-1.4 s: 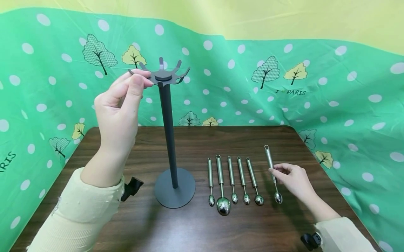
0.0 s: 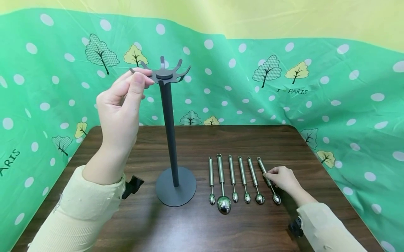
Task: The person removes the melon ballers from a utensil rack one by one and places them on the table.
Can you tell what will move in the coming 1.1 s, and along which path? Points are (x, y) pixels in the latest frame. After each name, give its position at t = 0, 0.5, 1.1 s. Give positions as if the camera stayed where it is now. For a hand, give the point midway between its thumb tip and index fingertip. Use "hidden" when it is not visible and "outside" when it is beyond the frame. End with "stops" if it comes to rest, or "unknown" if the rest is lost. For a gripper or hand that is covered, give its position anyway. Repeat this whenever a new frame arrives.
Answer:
left hand: (153, 79) (153, 79) (148, 70)

